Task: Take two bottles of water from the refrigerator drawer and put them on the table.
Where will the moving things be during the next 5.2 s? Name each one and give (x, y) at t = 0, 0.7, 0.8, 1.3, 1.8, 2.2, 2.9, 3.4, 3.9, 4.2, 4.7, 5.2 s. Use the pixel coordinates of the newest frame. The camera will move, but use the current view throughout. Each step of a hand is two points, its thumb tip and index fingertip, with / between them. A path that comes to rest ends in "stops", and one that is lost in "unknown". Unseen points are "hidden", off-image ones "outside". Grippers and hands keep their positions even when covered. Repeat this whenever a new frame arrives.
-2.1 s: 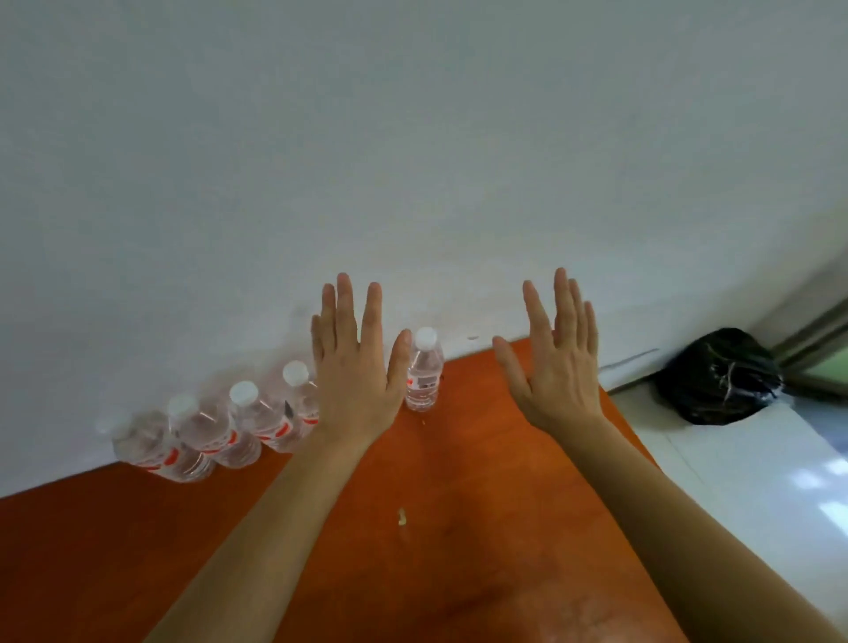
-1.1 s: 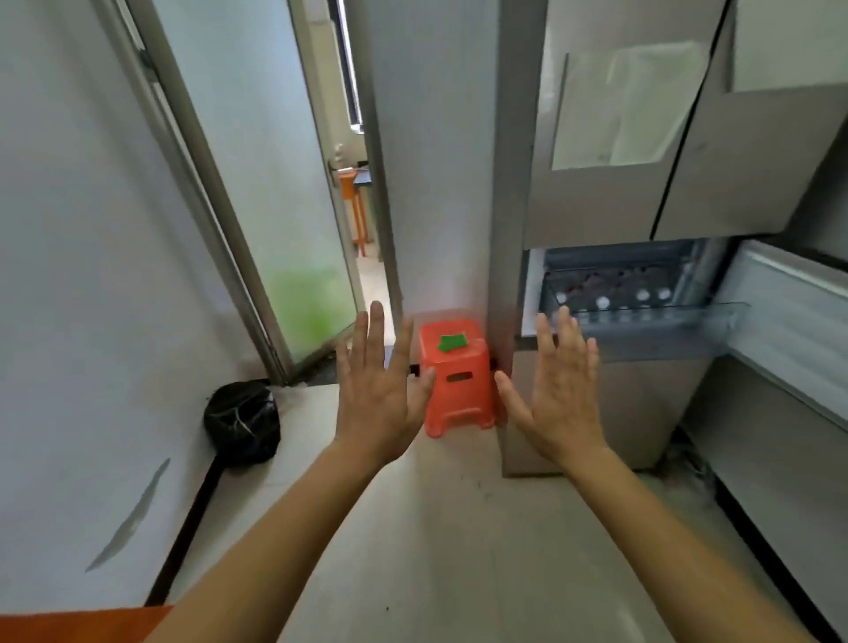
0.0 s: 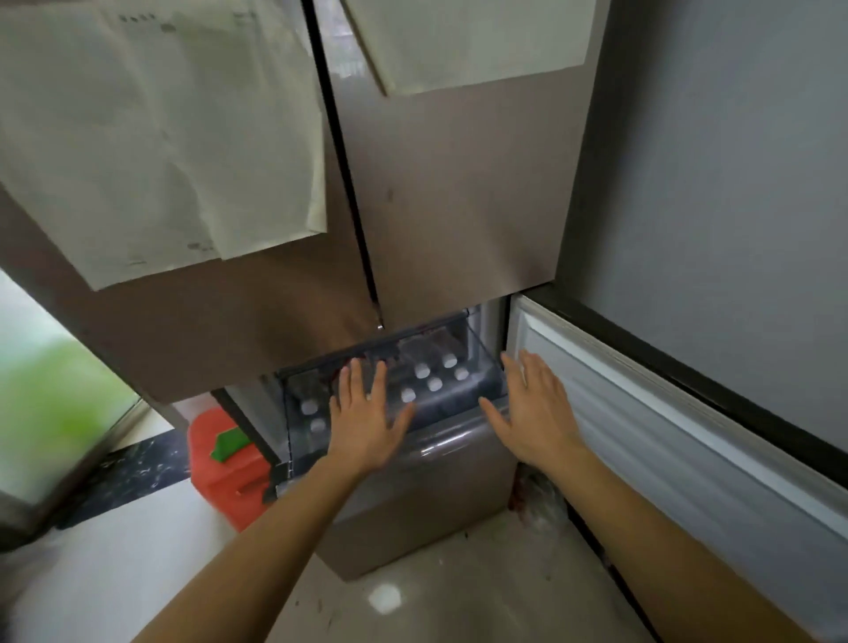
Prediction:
clear water bottle with red label: (379, 358) (379, 358) (363, 383) (357, 386) (373, 400) (372, 416) (349, 392) (117, 605) hidden hidden hidden hidden
clear water bottle with red label: (415, 355) (415, 355) (417, 363) (422, 366) (444, 379) (437, 387) (431, 372) (278, 465) hidden hidden hidden hidden
left hand: (411, 400)/(378, 359) (387, 385)/(362, 386) (387, 389)/(372, 390) (379, 400)/(369, 405) (357, 383)/(337, 394) (383, 403)/(358, 405) (375, 401)/(345, 382) (175, 558)/(31, 607) unknown
right hand: (482, 396)/(508, 350) (408, 378)/(426, 365) (407, 376)/(418, 367) (409, 383)/(422, 396) (439, 367)/(456, 365) (427, 413)/(439, 374) (425, 402)/(432, 355) (270, 507)/(271, 427) outside unknown

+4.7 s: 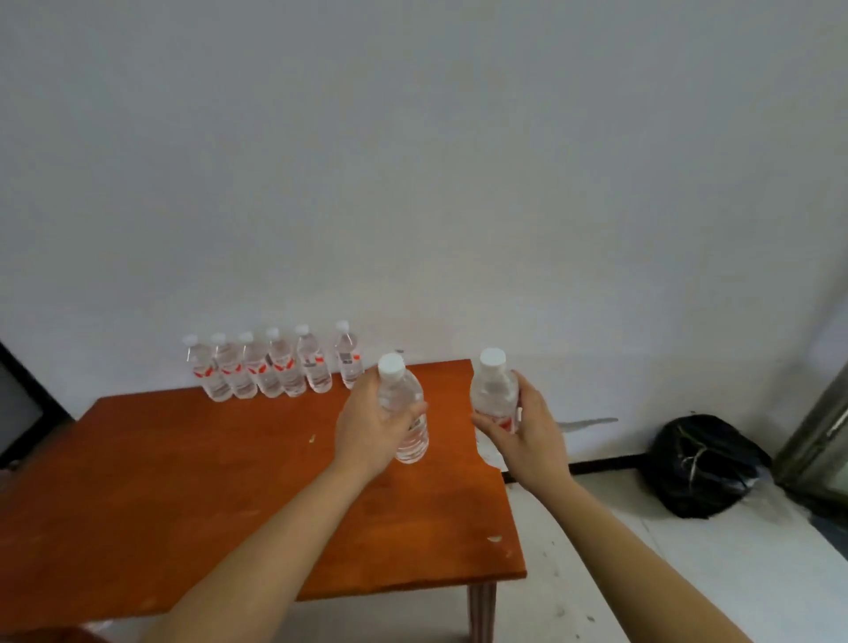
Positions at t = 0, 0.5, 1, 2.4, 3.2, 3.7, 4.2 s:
clear water bottle with red label: (403, 408) (368, 350) (373, 333) (352, 310) hidden hidden hidden
clear water bottle with red label: (494, 404) (429, 341) (405, 328) (375, 303) hidden hidden hidden
left hand: (427, 399)/(399, 369) (386, 349)/(369, 326) (384, 325)/(372, 317) (446, 273)/(440, 245) unknown
right hand: (472, 415)/(503, 373) (420, 361)/(437, 334) (406, 349)/(422, 330) (501, 310)/(535, 278) unknown

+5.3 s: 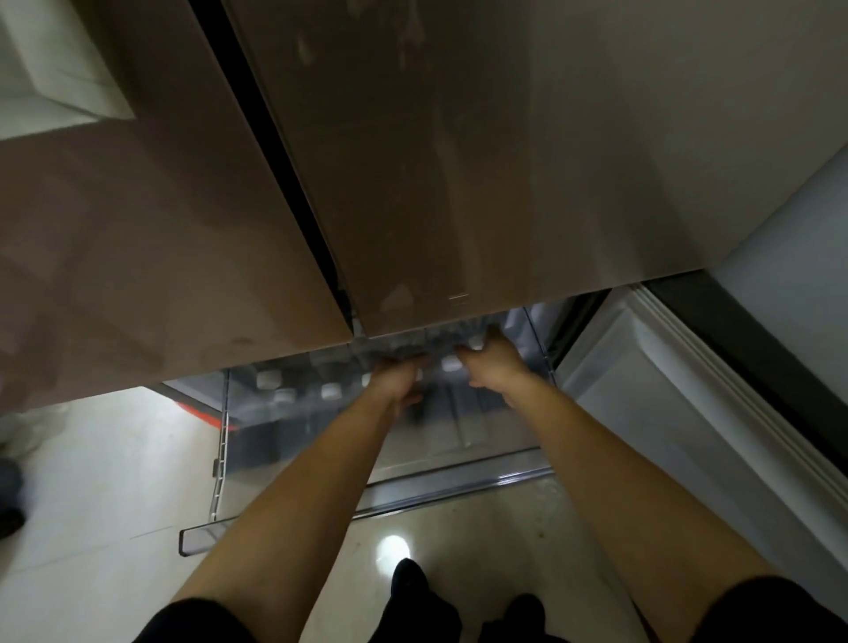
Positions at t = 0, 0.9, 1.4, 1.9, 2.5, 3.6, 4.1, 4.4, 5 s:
clear water bottle with red label: (411, 358) (399, 399) (398, 422) (395, 407) (142, 587) hidden hidden hidden hidden
clear water bottle with red label: (473, 337) (503, 400) (510, 422) (509, 400) (329, 488) hidden hidden hidden hidden
left hand: (423, 354)/(425, 355) (384, 366)/(362, 368) (416, 426)/(382, 394) (418, 438)/(380, 403) (199, 616)/(53, 603) unknown
right hand: (455, 344)/(472, 336) (531, 364)/(544, 376) (499, 398)/(518, 378) (480, 430)/(514, 386) (333, 512)/(300, 422) unknown

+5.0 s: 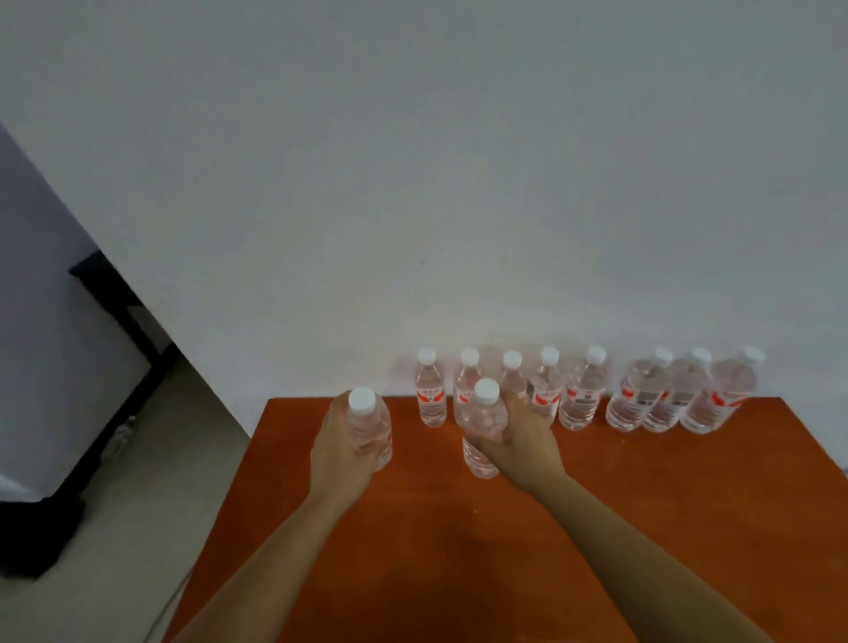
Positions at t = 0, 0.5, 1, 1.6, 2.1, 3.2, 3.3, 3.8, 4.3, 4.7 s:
clear water bottle with red label: (370, 428) (404, 421) (413, 421) (487, 479) hidden hidden hidden hidden hidden hidden
clear water bottle with red label: (484, 427) (458, 408) (468, 411) (540, 461) hidden hidden hidden hidden hidden hidden
left hand: (388, 435)/(360, 393) (412, 424)/(401, 390) (425, 424)/(404, 382) (624, 315)/(588, 244) outside unknown
right hand: (464, 430)/(487, 390) (452, 423)/(467, 392) (482, 429)/(480, 382) (797, 353)/outside unknown

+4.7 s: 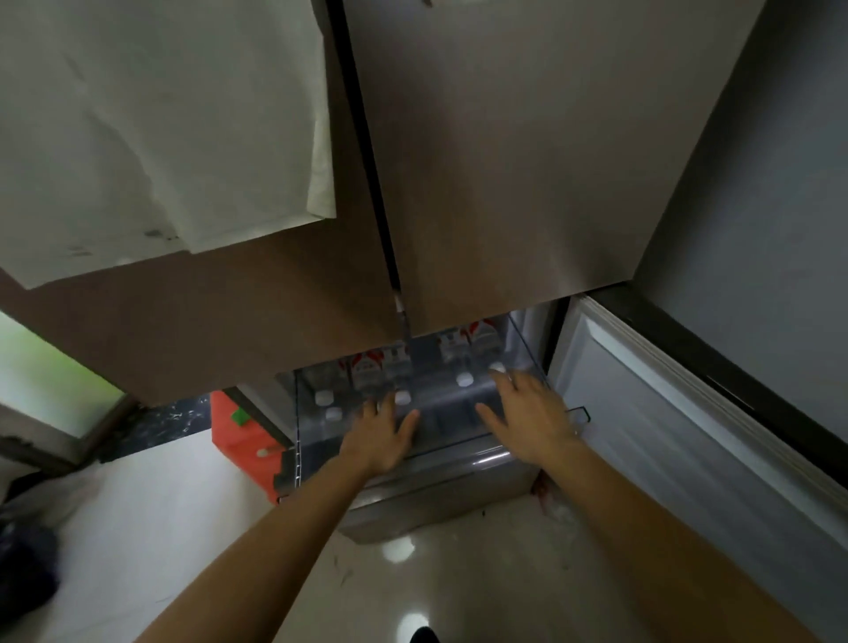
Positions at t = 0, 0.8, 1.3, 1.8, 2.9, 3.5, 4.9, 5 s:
clear water bottle with red label: (399, 371) (401, 383) (399, 393) (386, 406) (379, 402) (179, 593) hidden hidden
clear water bottle with red label: (457, 355) (457, 368) (459, 384) (470, 387) (467, 388) (319, 492) hidden hidden
left hand: (415, 411)/(392, 387) (417, 411)/(412, 394) (415, 430)/(414, 425) (386, 413)/(373, 397) (396, 414)/(369, 375) (223, 591)/(154, 550) unknown
right hand: (480, 401)/(495, 367) (463, 410)/(452, 385) (457, 446)/(454, 415) (462, 378)/(466, 367) (446, 409)/(461, 363) (307, 521)/(304, 439) unknown

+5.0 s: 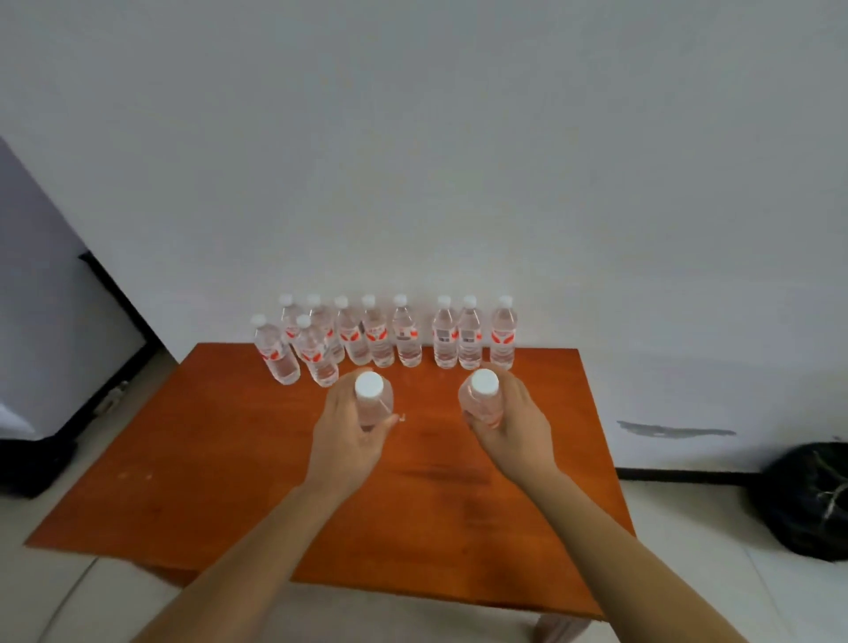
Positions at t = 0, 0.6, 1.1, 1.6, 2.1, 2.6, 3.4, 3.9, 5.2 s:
clear water bottle with red label: (374, 400) (334, 331) (346, 333) (351, 339) (336, 319) hidden hidden hidden hidden
clear water bottle with red label: (481, 399) (387, 331) (375, 334) (370, 327) (362, 314) hidden hidden hidden hidden
left hand: (397, 416)/(365, 371) (353, 347)/(339, 320) (364, 342)/(352, 319) (357, 357)/(355, 325) (362, 258)/(355, 236) (615, 249)/(618, 192) unknown
right hand: (464, 413)/(487, 366) (386, 354)/(403, 325) (376, 353)/(386, 329) (371, 346)/(381, 318) (427, 256)/(446, 230) (707, 306)/(792, 260) unknown

